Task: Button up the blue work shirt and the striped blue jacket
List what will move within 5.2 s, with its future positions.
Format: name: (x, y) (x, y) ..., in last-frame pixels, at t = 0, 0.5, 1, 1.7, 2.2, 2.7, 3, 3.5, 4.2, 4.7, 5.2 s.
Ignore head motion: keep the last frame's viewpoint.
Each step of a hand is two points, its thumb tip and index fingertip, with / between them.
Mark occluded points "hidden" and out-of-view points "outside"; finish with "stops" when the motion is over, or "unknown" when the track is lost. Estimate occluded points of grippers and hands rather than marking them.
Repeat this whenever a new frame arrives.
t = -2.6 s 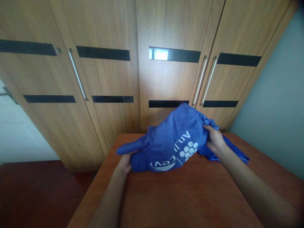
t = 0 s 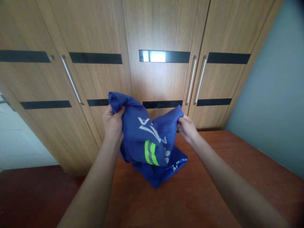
blue work shirt: (145, 136) (159, 152) (156, 172) (152, 175) (161, 167) (165, 169) (160, 170) (164, 170) (161, 170) stops
left hand: (126, 106)/(123, 103) (139, 177)/(136, 185) (150, 178)/(154, 174) (141, 146)/(142, 148) (125, 126)/(127, 126) (169, 183)/(173, 176) (152, 189)/(156, 190) (159, 163)/(163, 162) (158, 149)/(160, 149) (158, 150)/(161, 151) (159, 152)/(162, 155)
right hand: (176, 119)/(175, 118) (198, 143)/(197, 143) (174, 151)/(169, 144) (166, 149)/(162, 149) (205, 212)/(198, 224) (163, 154)/(162, 146) (158, 150)/(157, 148) (161, 144)/(159, 144) (162, 147)/(161, 148) (163, 150)/(160, 149) (165, 151)/(160, 149)

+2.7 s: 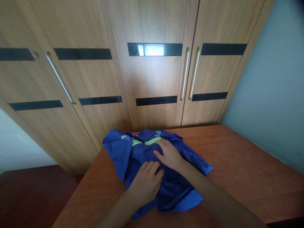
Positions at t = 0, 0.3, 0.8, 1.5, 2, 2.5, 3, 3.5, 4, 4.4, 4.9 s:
left hand: (161, 180)/(165, 173) (144, 187)/(148, 187) (151, 161)/(155, 159) (151, 146)/(153, 146) (151, 147)/(154, 148) (152, 149)/(155, 152) (150, 147)/(153, 146) (151, 147)/(156, 139) (154, 155)/(163, 150) (159, 153)/(158, 154) (156, 152)/(158, 153)
right hand: (156, 151)/(155, 143) (152, 148)/(151, 145) (155, 142)/(153, 142) (156, 144)/(155, 145) (156, 147)/(153, 146) (158, 148)/(154, 146) (164, 140)/(162, 140) (168, 138)/(169, 133) (162, 156)/(160, 154) (163, 148)/(157, 147) (161, 151)/(159, 149)

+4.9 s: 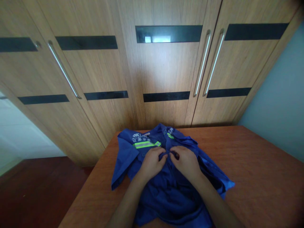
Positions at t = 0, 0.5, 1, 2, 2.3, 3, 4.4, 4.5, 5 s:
blue work shirt: (166, 174) (166, 174) (167, 175) (161, 169) (161, 171) (163, 170) stops
left hand: (166, 155)/(168, 157) (165, 154)/(166, 157) (166, 154)/(170, 156) (145, 144)/(147, 138) (157, 154)/(168, 145) (165, 154)/(167, 157) (169, 159)/(169, 153) (169, 159)/(169, 154) (160, 156)/(167, 155)
right hand: (172, 154)/(169, 152) (170, 153)/(166, 152) (173, 152)/(170, 151) (178, 144)/(180, 143) (168, 158)/(168, 158) (170, 154)/(169, 155) (174, 154)/(170, 153) (173, 153)/(169, 152) (168, 156)/(166, 158)

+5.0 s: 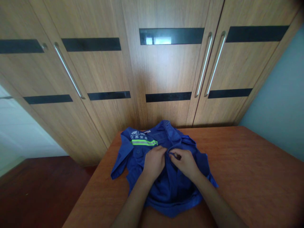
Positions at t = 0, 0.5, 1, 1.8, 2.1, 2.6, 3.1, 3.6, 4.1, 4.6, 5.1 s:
blue work shirt: (166, 168) (166, 169) (167, 168) (163, 162) (164, 158) (164, 164) (164, 164) (164, 165) (165, 165) (165, 165) (161, 160)
left hand: (163, 155)/(169, 154) (165, 154)/(170, 143) (166, 154)/(170, 146) (147, 145)/(154, 136) (174, 165)/(176, 158) (168, 154)/(171, 156) (167, 150)/(170, 152) (167, 154)/(170, 160) (167, 155)/(168, 162) (165, 154)/(167, 158) (149, 144)/(153, 141)
right hand: (171, 155)/(168, 157) (171, 155)/(169, 153) (173, 154)/(170, 152) (185, 141)/(185, 137) (178, 147)/(180, 134) (169, 157)/(168, 147) (173, 153)/(170, 149) (173, 152)/(169, 150) (172, 154)/(169, 151) (172, 155)/(168, 153) (188, 141)/(186, 142)

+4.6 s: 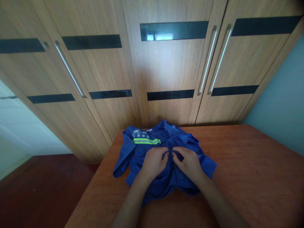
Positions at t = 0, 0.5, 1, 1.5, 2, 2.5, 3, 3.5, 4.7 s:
blue work shirt: (167, 163) (163, 158) (165, 157) (166, 162) (166, 162) (166, 162) (166, 161) (167, 162) (160, 168)
left hand: (167, 153)/(169, 157) (151, 142)/(155, 139) (175, 158)/(180, 151) (169, 152)/(173, 153) (170, 155)/(174, 156) (173, 157)/(174, 159) (171, 155)/(174, 154) (169, 153)/(174, 151) (96, 144)/(96, 140)
right hand: (174, 154)/(171, 152) (191, 140)/(189, 141) (188, 140)/(185, 141) (176, 150)/(177, 144) (176, 151)/(176, 158) (177, 153)/(175, 152) (178, 151)/(177, 155) (177, 151)/(181, 158) unknown

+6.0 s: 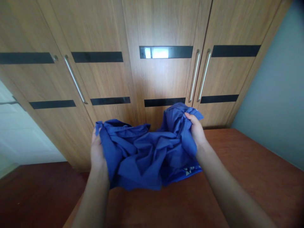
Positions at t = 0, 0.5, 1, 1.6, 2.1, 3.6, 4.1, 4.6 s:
blue work shirt: (145, 152) (142, 173) (133, 163) (126, 155) (122, 166) (120, 189) stops
striped bright blue jacket: (183, 172) (183, 172) (175, 159) (175, 160) (176, 160) (174, 151) (173, 168) (174, 162)
left hand: (105, 128)/(107, 125) (144, 157)/(142, 152) unknown
right hand: (183, 115)/(175, 117) (148, 146)/(147, 142) (176, 175)/(172, 159) (179, 167)/(175, 160) (181, 146)/(179, 148) (212, 122)/(206, 120) (189, 149)/(187, 141) (193, 140)/(187, 137)

